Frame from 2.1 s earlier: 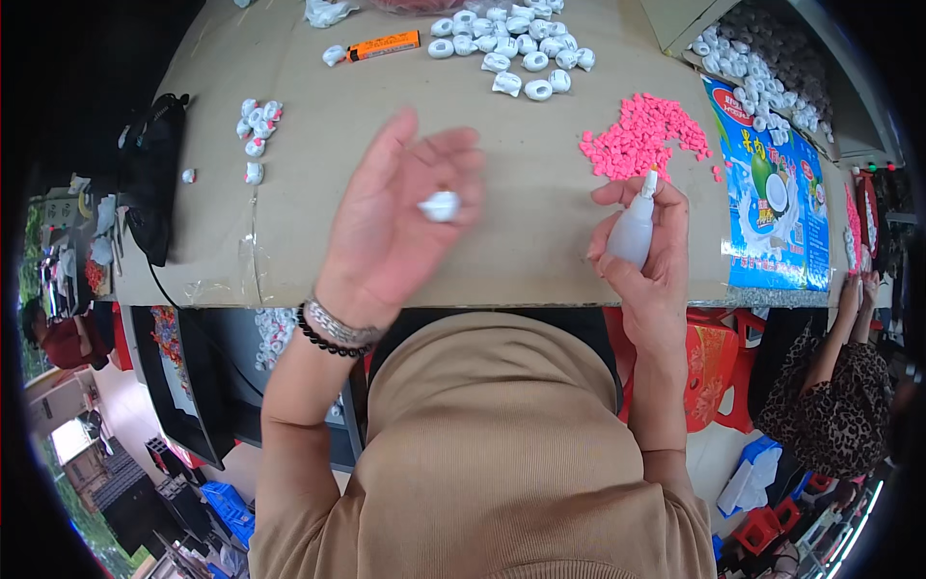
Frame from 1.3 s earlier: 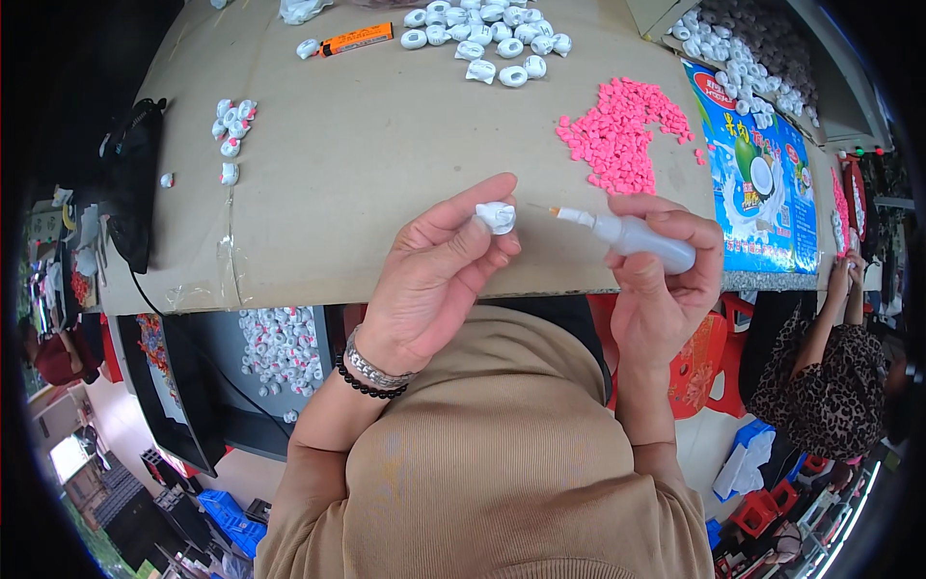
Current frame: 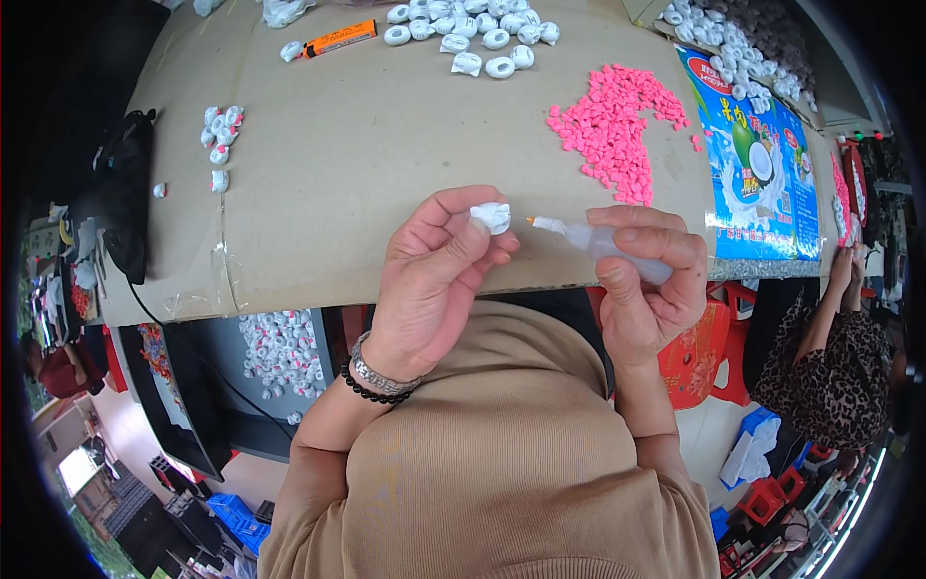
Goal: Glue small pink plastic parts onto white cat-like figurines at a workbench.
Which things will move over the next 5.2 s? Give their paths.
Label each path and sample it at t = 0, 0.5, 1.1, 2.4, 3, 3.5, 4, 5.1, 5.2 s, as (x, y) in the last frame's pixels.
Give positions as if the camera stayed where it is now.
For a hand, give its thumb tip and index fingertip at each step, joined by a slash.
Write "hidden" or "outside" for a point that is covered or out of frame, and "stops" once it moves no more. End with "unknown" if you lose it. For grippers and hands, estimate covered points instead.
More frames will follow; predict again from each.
translucent glue bottle: (615, 248) (609, 249) (667, 211) (577, 244) (576, 242) (573, 240) (558, 252) (552, 275) (555, 273)
white cat figurine: (491, 217) (488, 216) (486, 215) (486, 217) (496, 228) (499, 219) (484, 218) (480, 233) (480, 233)
small pink plastic part: hidden hidden hidden (506, 228) (509, 236) (510, 225) (492, 226) (489, 244) (489, 243)
right hand: (601, 257)/(628, 236) (592, 258)/(620, 237) (645, 225)/(686, 190) (520, 231)/(526, 222) (519, 229)/(535, 219) (517, 226)/(531, 215) (505, 235)/(513, 219) (500, 250)/(511, 244) (499, 250)/(512, 244)

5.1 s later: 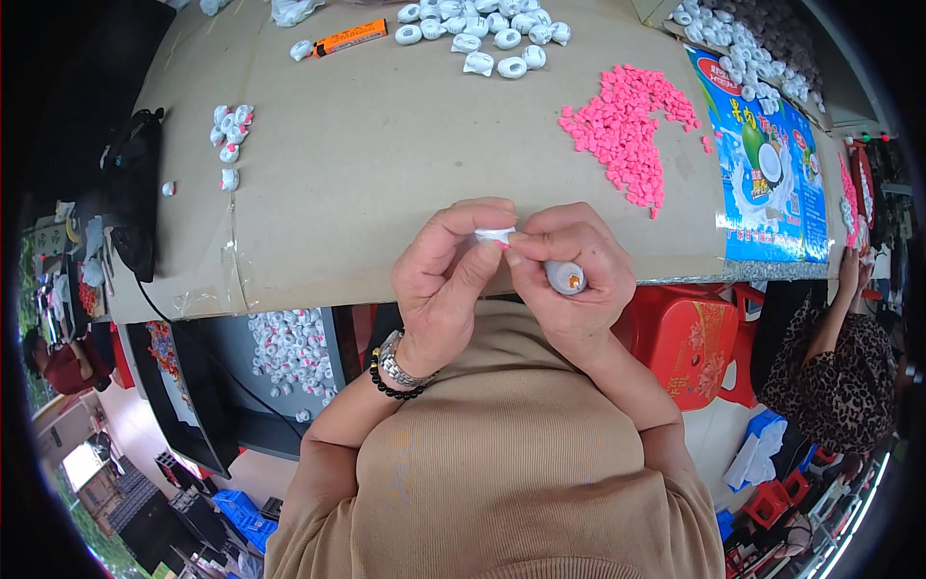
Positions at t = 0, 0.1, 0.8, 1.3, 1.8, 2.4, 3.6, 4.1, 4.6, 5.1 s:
translucent glue bottle: (564, 276) (567, 274) (581, 262) (609, 235) (623, 238) (631, 220) (615, 231) (610, 230) (639, 244) (623, 252)
white cat figurine: (493, 234) (494, 234) (431, 201) (249, 175) stops
handful of white figurines: hidden hidden hidden hidden (525, 66) (464, 170) (508, 275) (512, 277) (494, 266) (499, 274)
white cat figurine: hidden hidden hidden hidden hidden hidden (532, 209) (536, 222) (504, 201) (512, 212)
left hand: (489, 247)/(500, 215) (490, 247)/(501, 214) (430, 202)/(432, 184) (482, 100)/(458, 48) (543, 78)/(527, 52) (435, 104)/(485, 126) (518, 210)/(546, 184) (513, 207)/(550, 208) (480, 202)/(519, 186) (494, 212)/(525, 194)
right hand: (513, 251)/(524, 245) (511, 251)/(525, 245) (531, 238)/(539, 232) (561, 218)/(570, 211) (574, 219)/(586, 215) (573, 216)/(590, 194) (592, 247)/(606, 190) (584, 249)/(605, 192) (624, 262)/(658, 227) (600, 267)/(632, 239)

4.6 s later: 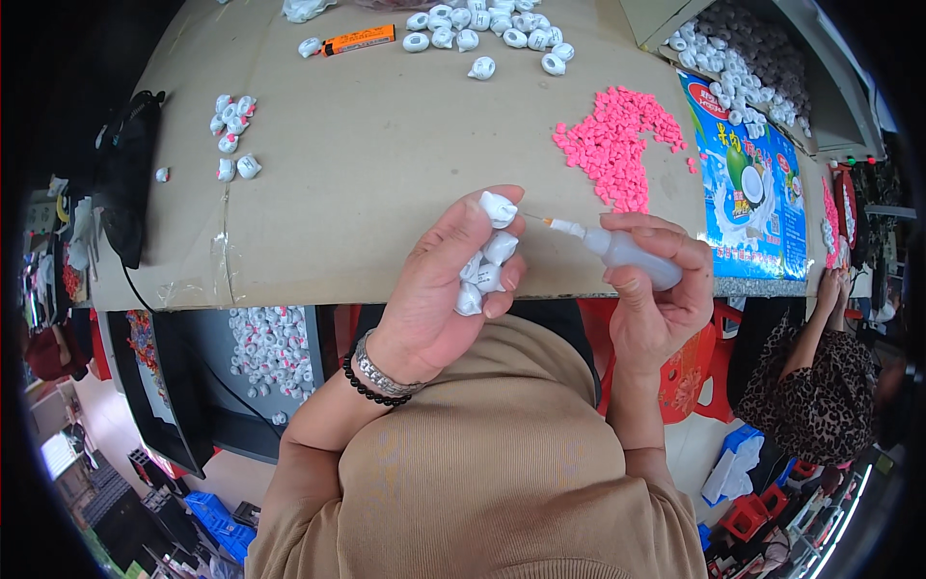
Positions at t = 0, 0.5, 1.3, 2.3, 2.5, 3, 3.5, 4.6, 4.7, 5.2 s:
translucent glue bottle: (625, 253) (610, 261) (613, 259) (642, 243) (664, 203) (592, 164) (571, 187) (571, 194) (580, 207) (558, 233)
handful of white figurines: (485, 271) (489, 278) (488, 275) (481, 270) (467, 270) (466, 278) (468, 274) (465, 264) (469, 265) (471, 274)
white cat figurine: (498, 208) (505, 219) (502, 216) (494, 211) (477, 211) (480, 224) (481, 216) (474, 211) (476, 211) (488, 217)
small pink plastic part: hidden hidden hidden hidden hidden hidden hidden hidden (529, 206) (502, 225)
left hand: (475, 208)/(512, 196) (488, 218)/(518, 204) (485, 214)/(512, 201) (479, 212)/(502, 194) (459, 209)/(489, 198) (457, 219)/(490, 211) (459, 211)/(491, 202) (457, 212)/(480, 195) (460, 214)/(481, 194) (483, 225)/(490, 201)
right hand: (611, 270)/(643, 238) (587, 274)/(619, 249) (589, 269)/(623, 248) (614, 251)/(655, 217) (628, 208)/(656, 179) (589, 161)/(584, 147) (581, 186)/(576, 179) (547, 202)/(560, 187) (534, 210)/(548, 195) (508, 223)/(524, 211)

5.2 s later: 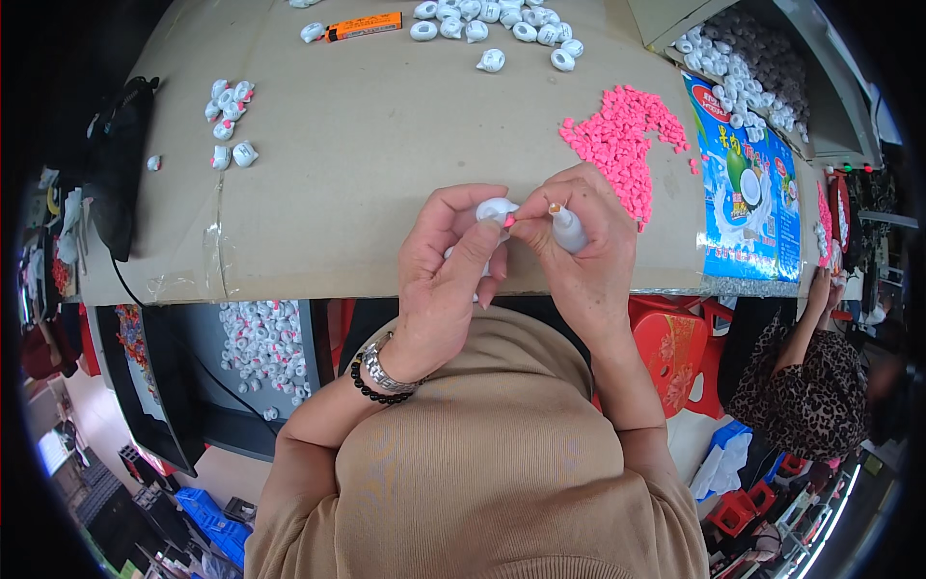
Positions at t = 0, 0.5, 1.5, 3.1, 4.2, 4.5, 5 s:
translucent glue bottle: (567, 230) (573, 243) (595, 218) (615, 262) (614, 261) (650, 227) (619, 133)
handful of white figurines: (479, 269) (452, 257) (318, 172) (455, 262) (449, 259) (447, 258) (445, 267)
white cat figurine: (496, 211) (498, 221) (336, 109) stops
small pink plastic part: (509, 220) (514, 228) (351, 107) stops
white cat figurine: hidden hidden (338, 149) (498, 217) (490, 212) (486, 210) (480, 216)
left hand: (493, 219)/(499, 195) (491, 229)/(503, 207) (362, 150)/(359, 123) (487, 217)/(507, 196) (483, 212)/(495, 189) (476, 213)/(492, 192) (464, 216)/(491, 201)
right hand: (516, 219)/(534, 206) (516, 224)/(529, 212) (540, 220)/(555, 188) (596, 277)/(634, 247) (594, 275)/(633, 248) (633, 238)/(669, 210) (592, 139)/(605, 125)

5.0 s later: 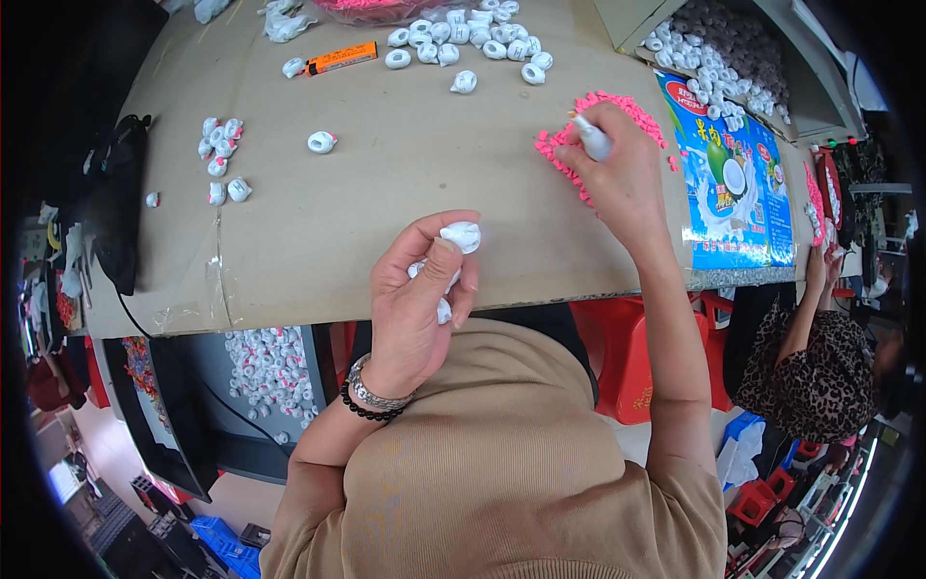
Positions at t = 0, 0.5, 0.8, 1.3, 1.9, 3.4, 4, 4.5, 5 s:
translucent glue bottle: (593, 140) (550, 134) (570, 123) (552, 129) (547, 244) (546, 278) (491, 215) (530, 144) (506, 121)
handful of white figurines: (433, 287) (424, 286) (420, 287) (422, 286) (412, 270) (431, 292) (301, 174) hidden hidden
left hand: (445, 237)/(472, 220) (439, 239)/(466, 222) (433, 238)/(461, 220) (436, 237)/(462, 219) (449, 235)/(454, 206) (466, 262)/(475, 231) (309, 168)/(292, 147) (358, 130)/(409, 142) (450, 155)/(485, 154)
right hand: (567, 149)/(579, 134) (552, 142)/(552, 131) (551, 138)/(562, 124) (550, 143)/(556, 125) (489, 237)/(488, 230) (489, 255)/(495, 241) (472, 236)/(491, 186) (505, 199)/(535, 143) (489, 169)/(513, 115)

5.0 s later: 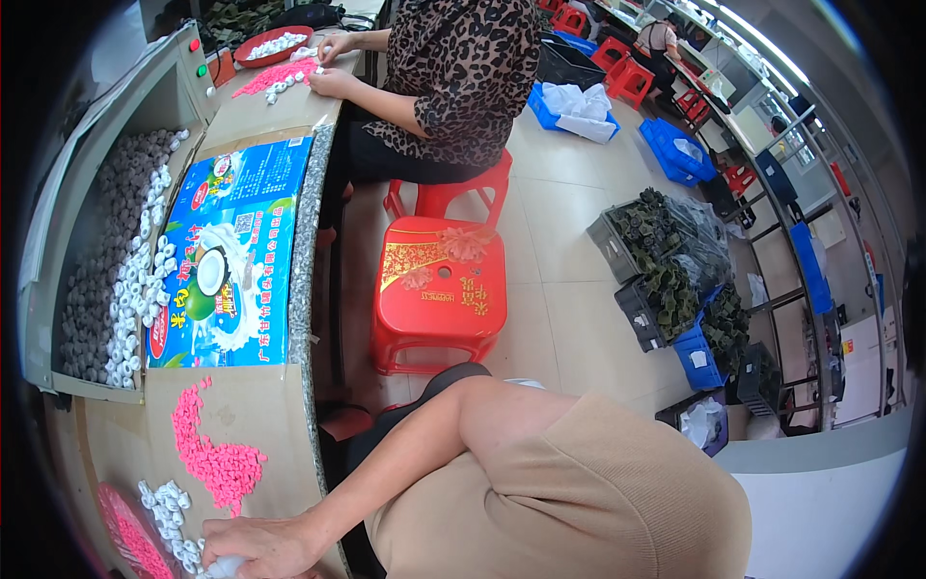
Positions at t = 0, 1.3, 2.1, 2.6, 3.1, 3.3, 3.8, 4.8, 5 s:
translucent glue bottle: (223, 567) (247, 528) (265, 540) (265, 539) (268, 539) (267, 540) (222, 480) (235, 529) (242, 532)
handful of white figurines: hidden (316, 577) (324, 576) (325, 576) (324, 577) (323, 577) (330, 578) outside outside
white cat figurine: hidden (280, 561) (287, 563) (289, 562) (287, 564) (287, 563) (291, 563) outside outside
left hand: outside/(244, 573) (277, 574)/(269, 546) (288, 572)/(275, 549) (290, 571)/(278, 549) (287, 572)/(276, 550) (287, 572)/(276, 550) (292, 572)/(281, 550) outside/(267, 573) outside/(270, 576)
right hand: (252, 575)/(218, 561) (247, 532)/(229, 508) (269, 545)/(252, 527) (270, 545)/(253, 527) (272, 545)/(256, 528) (271, 545)/(255, 529) (235, 501)/(204, 471) (248, 510)/(242, 501) (256, 514)/(250, 505)

